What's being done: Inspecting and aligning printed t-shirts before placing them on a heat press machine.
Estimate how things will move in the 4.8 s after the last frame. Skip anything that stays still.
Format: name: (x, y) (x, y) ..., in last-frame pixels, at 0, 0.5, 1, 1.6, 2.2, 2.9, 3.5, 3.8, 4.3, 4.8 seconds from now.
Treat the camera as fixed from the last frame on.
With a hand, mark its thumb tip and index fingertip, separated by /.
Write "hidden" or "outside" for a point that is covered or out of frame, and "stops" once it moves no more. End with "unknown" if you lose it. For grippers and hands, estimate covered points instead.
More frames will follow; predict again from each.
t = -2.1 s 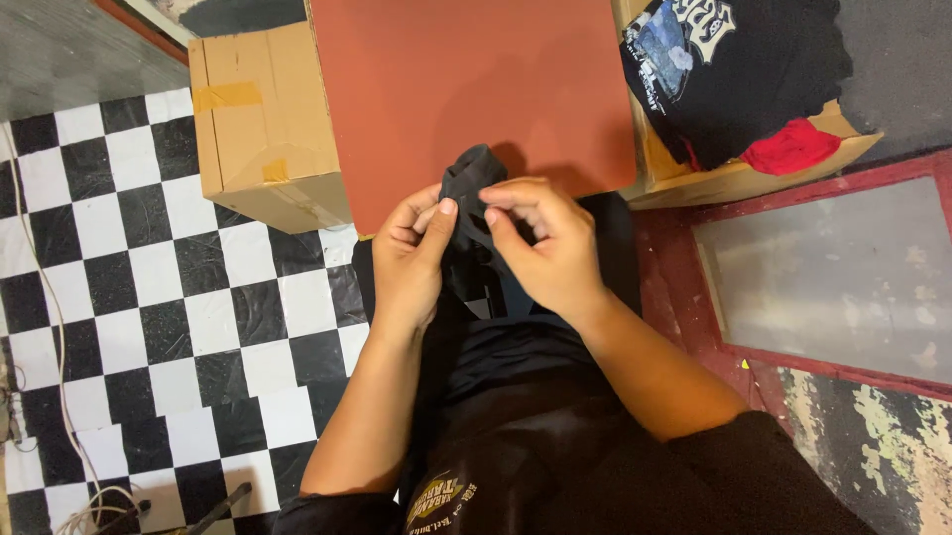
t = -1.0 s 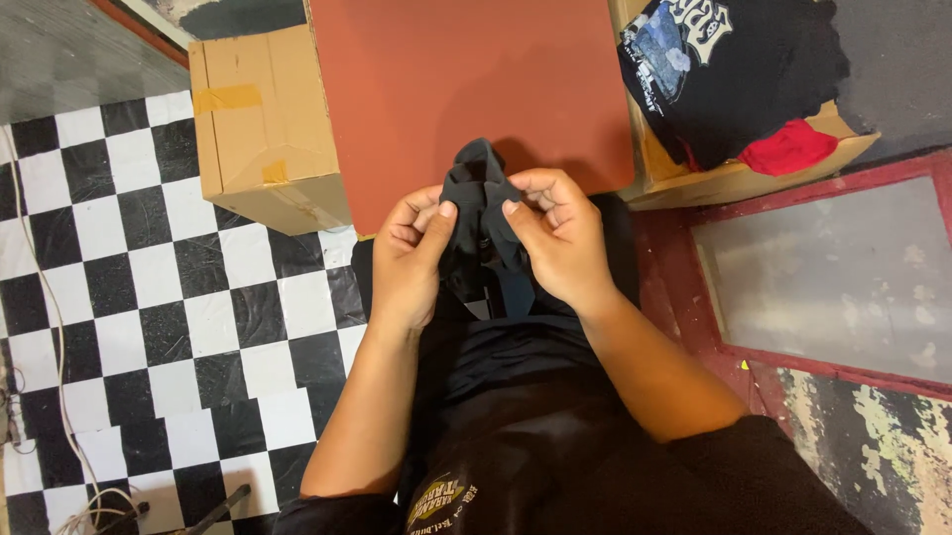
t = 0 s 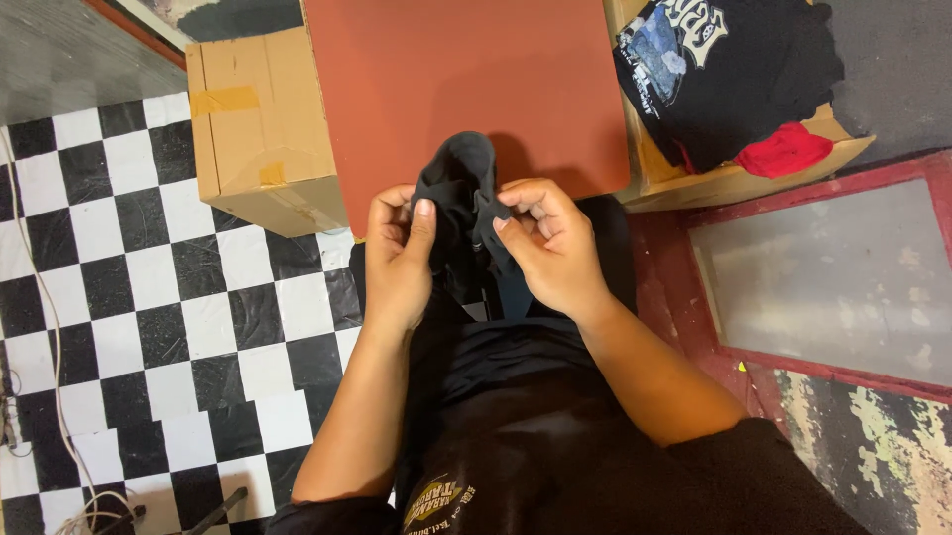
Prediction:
black Ramones t-shirt: (464, 220) (458, 225) (472, 224) (473, 220) (474, 223) (469, 180) (479, 178) (478, 178) (478, 176) (485, 171)
left hand: (428, 206)/(427, 192) (418, 201)/(424, 182) (452, 216)/(460, 196) (452, 219)/(468, 196) (327, 192)/(326, 177) (320, 79)/(285, 77) (376, 183)/(362, 150) (352, 177)/(337, 154) (325, 174)/(325, 184) (304, 168)/(305, 177)
right hand: (498, 223)/(503, 202) (493, 234)/(496, 213) (486, 223)/(476, 200) (476, 230)/(486, 196) (620, 159)/(616, 142) (603, 36)/(632, 6) (585, 149)/(608, 104) (609, 127)/(631, 109) (655, 81)/(661, 81) (689, 47)/(692, 46)

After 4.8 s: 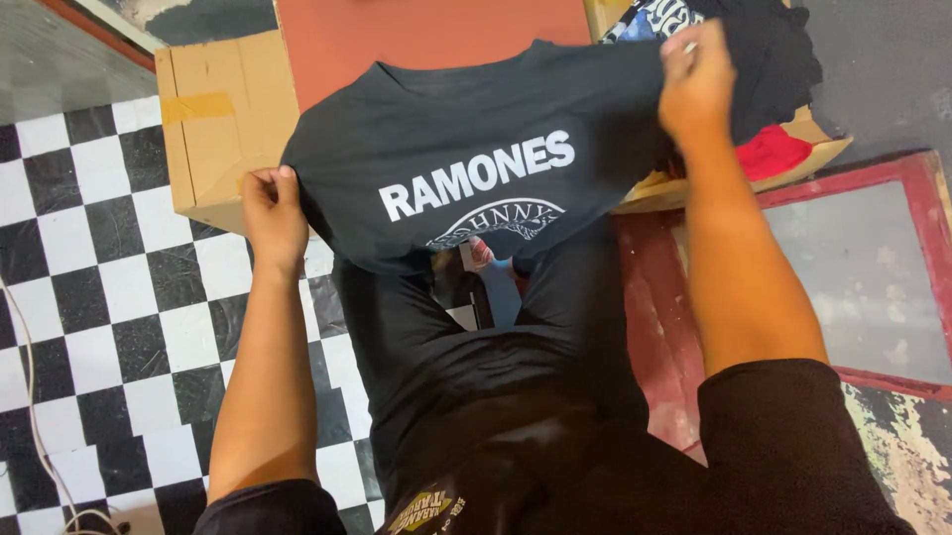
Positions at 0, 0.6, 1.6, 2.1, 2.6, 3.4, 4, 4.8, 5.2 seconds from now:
black Ramones t-shirt: (473, 171) (467, 177) (469, 166) (450, 168) (460, 171) (464, 174) (469, 166) (475, 178) (483, 190)
left hand: (287, 170)/(288, 179) (365, 123)/(355, 105) (429, 157)/(403, 107) (428, 158)/(400, 111) (444, 149)/(427, 84) (432, 158)/(407, 95) (433, 154)/(407, 88) (360, 143)/(352, 148) (364, 187)/(369, 174)
right hand: (674, 45)/(677, 44) (547, 88)/(548, 61) (522, 128)/(542, 77) (456, 131)/(455, 90) (463, 127)/(469, 78) (487, 124)/(512, 73) (498, 121)/(493, 83) (573, 117)/(583, 107) (591, 160)/(591, 141)

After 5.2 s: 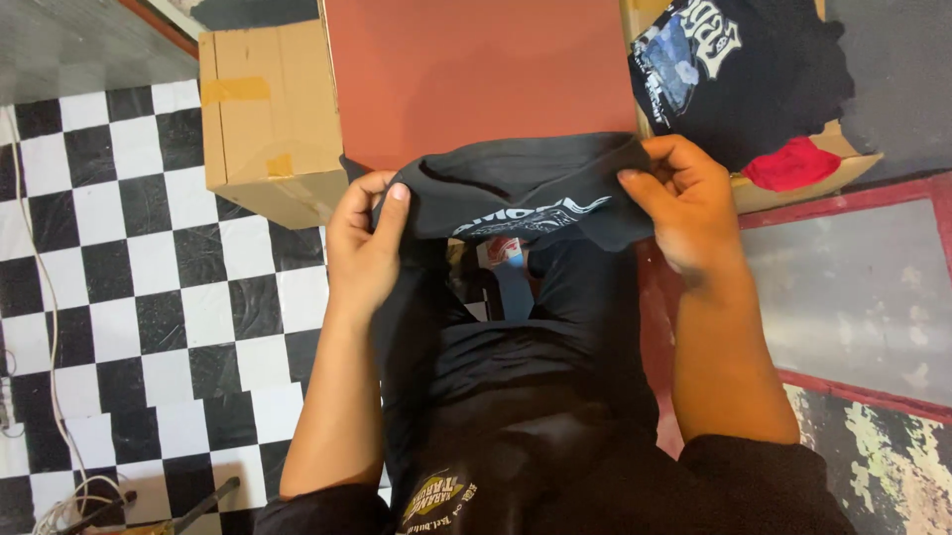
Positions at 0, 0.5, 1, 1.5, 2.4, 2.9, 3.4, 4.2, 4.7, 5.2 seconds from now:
black Ramones t-shirt: (513, 201) (518, 222) (510, 240) (500, 241) (486, 232) (492, 221) (482, 222) (475, 172) (475, 179) (479, 205)
left hand: (399, 192)/(403, 180) (449, 230)/(422, 218) (445, 224)/(447, 210) (468, 234)/(465, 216) (331, 188)/(310, 161) (373, 205)/(344, 179) (323, 193)/(305, 199) (366, 185)/(316, 147) (359, 217)/(332, 222) (366, 254)/(339, 260)
right hand: (622, 177)/(623, 159) (588, 216)/(587, 202) (580, 213)/(574, 200) (547, 210)/(538, 197) (643, 161)/(636, 148) (638, 166)/(649, 156) (661, 162)/(690, 149) (581, 150)/(600, 115) (598, 185)/(630, 175) (607, 224)/(637, 206)

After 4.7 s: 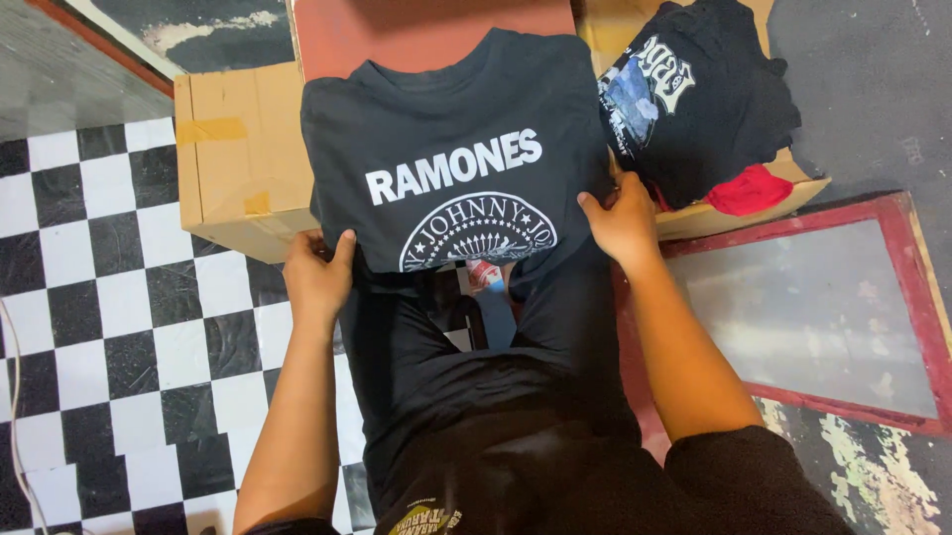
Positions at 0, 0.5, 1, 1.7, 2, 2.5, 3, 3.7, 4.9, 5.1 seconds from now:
black Ramones t-shirt: (464, 193) (468, 218) (468, 225) (464, 227) (472, 236) (485, 236) (460, 150) (465, 157) (466, 165) (469, 168)
left hand: (350, 233)/(323, 238) (358, 269)/(331, 276) (346, 264)/(328, 271) (342, 266)/(334, 271) (330, 277)/(328, 279) (229, 211)/(226, 199) (351, 157)/(303, 137) (309, 190)/(309, 198) (316, 246)/(318, 255) (315, 249)/(314, 255)
right hand: (582, 197)/(612, 187) (593, 234)/(621, 216) (556, 230)/(594, 211) (562, 204)/(582, 196) (604, 210)/(619, 205) (715, 132)/(704, 117) (564, 137)/(597, 104) (625, 145)/(614, 152) (624, 201)/(634, 194) (627, 201)/(637, 195)

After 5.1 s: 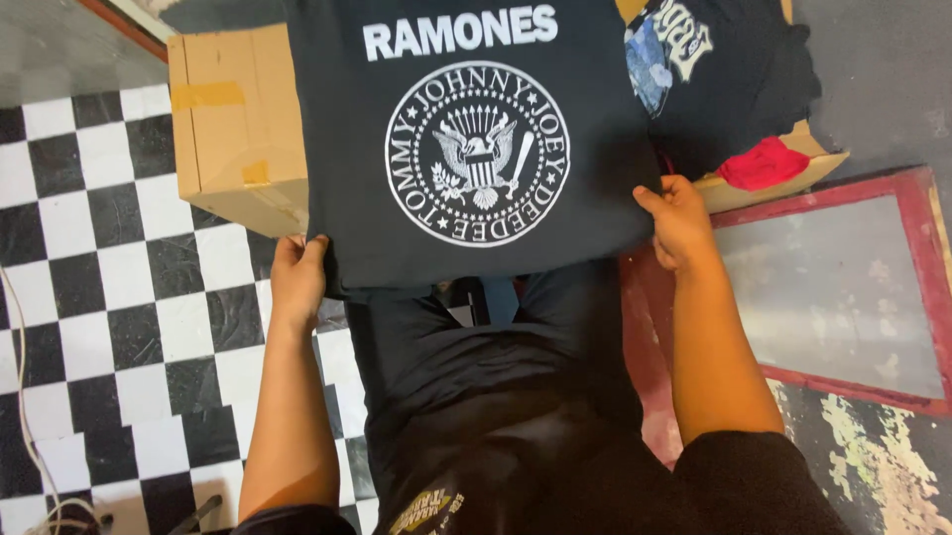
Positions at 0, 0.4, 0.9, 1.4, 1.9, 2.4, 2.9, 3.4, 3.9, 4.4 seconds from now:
black Ramones t-shirt: (476, 152) (476, 154) (475, 157) (472, 165) (475, 166) (476, 159) (474, 154) (456, 75) (451, 59) (452, 55)
red-orange heat press lower platen: hidden hidden hidden hidden hidden hidden (475, 152) (455, 72) (451, 51) hidden
left hand: (318, 234)/(316, 241) (318, 249)/(325, 255) (318, 225)/(325, 241) (339, 249)/(333, 246) (336, 251)/(338, 257) (368, 270)/(340, 242) (382, 298)/(332, 243) (365, 212)/(314, 167) (365, 200)/(317, 156) (372, 198)/(337, 153)
right hand: (637, 188)/(647, 182) (635, 185)/(640, 185) (633, 184)/(639, 185) (594, 210)/(611, 194) (609, 211)/(612, 202) (590, 235)/(610, 198) (593, 263)/(624, 194) (582, 169)/(613, 119) (577, 153)/(603, 103) (573, 156)/(591, 108)

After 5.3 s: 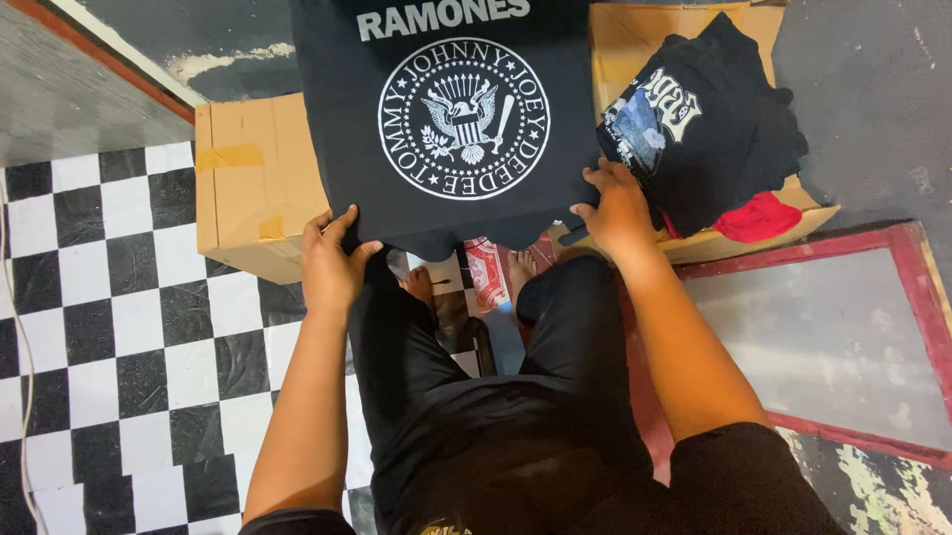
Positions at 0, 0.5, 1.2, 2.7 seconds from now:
black Ramones t-shirt: (461, 122) (460, 121) (458, 116) (487, 87)
left hand: (379, 246)/(351, 206) (376, 246)/(349, 208) (375, 238)/(350, 199) (475, 192)/(449, 143)
right hand: (576, 211)/(590, 170) (574, 209)/(587, 169) (575, 209)/(582, 164) (547, 172)/(550, 130)

